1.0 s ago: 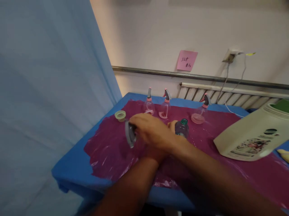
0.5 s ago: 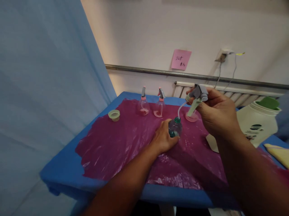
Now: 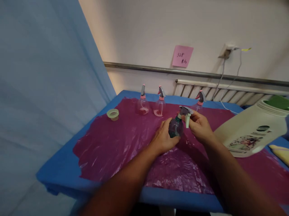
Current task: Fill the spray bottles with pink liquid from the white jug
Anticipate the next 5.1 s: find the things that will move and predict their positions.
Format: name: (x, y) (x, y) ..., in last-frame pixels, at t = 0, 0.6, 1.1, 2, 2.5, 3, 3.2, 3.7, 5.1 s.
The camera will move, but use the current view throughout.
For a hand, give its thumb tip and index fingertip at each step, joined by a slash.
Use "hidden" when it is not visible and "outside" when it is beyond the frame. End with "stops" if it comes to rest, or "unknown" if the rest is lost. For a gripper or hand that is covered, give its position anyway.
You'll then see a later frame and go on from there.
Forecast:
teal spray bottle: (176, 127) (176, 128) (177, 130) (177, 130) (177, 130) (176, 130) (177, 130) (177, 130) (178, 112)
grey and green spray head: (185, 113) (185, 114) (181, 117) (183, 117) (183, 116) (181, 116) (185, 116) (184, 116) (190, 95)
left hand: (179, 137)/(172, 119) (179, 138)/(172, 116) (180, 140)/(175, 115) (179, 139)/(175, 114) (179, 138)/(177, 117) (179, 138)/(176, 117) (179, 138)/(175, 113) (178, 138)/(175, 113) (170, 134)/(173, 128)
right hand: (179, 117)/(179, 113) (179, 120)/(177, 117) (177, 121)/(180, 116) (180, 122)/(180, 113) (181, 120)/(185, 115) (177, 121)/(185, 109) (177, 122)/(185, 107) (176, 122)/(182, 108) (183, 102)/(189, 94)

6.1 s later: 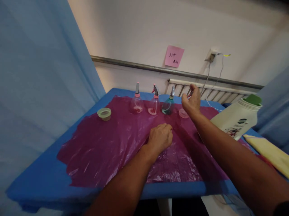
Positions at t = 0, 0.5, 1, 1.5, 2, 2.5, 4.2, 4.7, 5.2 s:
clear pink spray bottle: (184, 112) (184, 111) (178, 129) (174, 129) (174, 129) (174, 128) hidden (174, 130) (174, 129)
grey and pink spray head: (190, 94) (191, 95) (183, 111) (177, 113) (175, 115) (180, 117) (169, 122) (108, 153) (111, 146)
left hand: (169, 132)/(171, 133) (169, 131)/(170, 131) (181, 136)/(173, 116) (179, 133)/(172, 123) stops
right hand: (184, 95)/(189, 85) (186, 101)/(188, 100) (174, 119)/(179, 117) (173, 120)/(179, 113) (173, 121)/(183, 106) (176, 122)/(181, 105) (166, 124)/(163, 115) (109, 148)/(106, 151) (171, 139)/(168, 136)

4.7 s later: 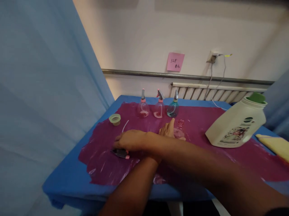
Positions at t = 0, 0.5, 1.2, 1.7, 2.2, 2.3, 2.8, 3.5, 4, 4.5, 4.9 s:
clear pink spray bottle: (180, 131) (178, 130) (176, 128) (177, 128) (175, 128) (174, 127) (170, 126) (165, 127) (166, 122) (164, 111) (164, 110)
grey and pink spray head: (121, 153) (125, 147) stops
white jug with green spout: (238, 122) (238, 122) (238, 122) (238, 122) (238, 122) (238, 122) (231, 121) (220, 113) (210, 114) (202, 115) (201, 115)
right hand: (121, 149)/(119, 151) (177, 139)/(174, 135) (186, 163)/(185, 165) (186, 163)/(185, 165) (275, 132)/(281, 124) (266, 126)/(278, 117) (245, 119)/(244, 115) (235, 107)/(231, 103) (221, 106)/(216, 103) (212, 103)/(210, 103) (210, 103)/(208, 102)

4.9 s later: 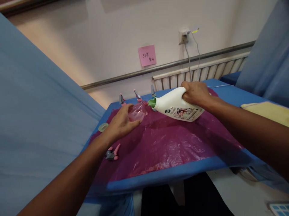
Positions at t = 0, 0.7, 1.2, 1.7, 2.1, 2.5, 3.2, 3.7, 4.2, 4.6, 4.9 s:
white jug with green spout: (179, 104) (178, 105) (177, 106) (176, 107) (176, 107) stops
left hand: (140, 120)/(135, 106) (138, 121)/(135, 106) (134, 123)/(135, 109) (132, 123)/(135, 110) (131, 124)/(135, 111) (130, 124)/(135, 112) (129, 124)/(135, 112) (129, 124)/(134, 113) (129, 123)/(135, 112) stops
right hand: (182, 92)/(182, 90) (180, 93)/(180, 91) (177, 95)/(177, 93) (175, 96)/(175, 94) (175, 97)/(174, 94) (174, 97)/(173, 95) stops

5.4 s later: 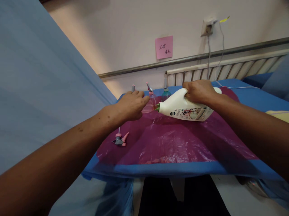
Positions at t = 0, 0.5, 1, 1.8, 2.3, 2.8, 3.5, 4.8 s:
clear pink spray bottle: (149, 105) (149, 105) (151, 103) (154, 100) (151, 94) (159, 106) (164, 116) (164, 118)
white jug with green spout: (186, 105) (187, 105) (187, 104) (190, 103) (194, 101) (213, 94) (224, 93) (224, 93)
left hand: (138, 110)/(146, 101) (140, 107)/(149, 99) (143, 104)/(154, 97) (147, 101)/(153, 95) (148, 102)/(153, 86) (163, 112)/(157, 98) (159, 121)/(150, 107) unknown
right hand: (184, 94)/(184, 92) (186, 93)/(185, 91) (186, 93)/(185, 91) (189, 92)/(190, 90) (197, 88)/(197, 87) (224, 87)/(220, 88) (252, 99)/(262, 85) (236, 143)/(230, 136)

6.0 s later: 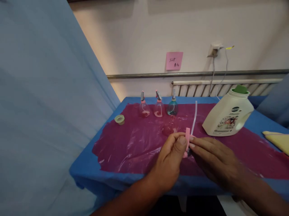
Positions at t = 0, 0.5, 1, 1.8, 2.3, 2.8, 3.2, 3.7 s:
grey and pink spray head: (188, 145) (194, 114) (185, 84) (169, 109) (173, 109) (173, 108) (174, 108) (177, 107)
left hand: (185, 136)/(191, 140) (169, 114)/(183, 116) (177, 127)/(167, 113) (175, 127)/(171, 114) (175, 126)/(172, 115) (176, 126)/(171, 114) (176, 127)/(172, 113) (178, 127)/(174, 112)
right hand: (199, 155)/(191, 147) (194, 120)/(189, 111) (180, 97)/(181, 90) (172, 115)/(171, 113) (174, 114)/(174, 112) (174, 114)/(174, 113) (170, 116)/(177, 111) (174, 115)/(173, 106)

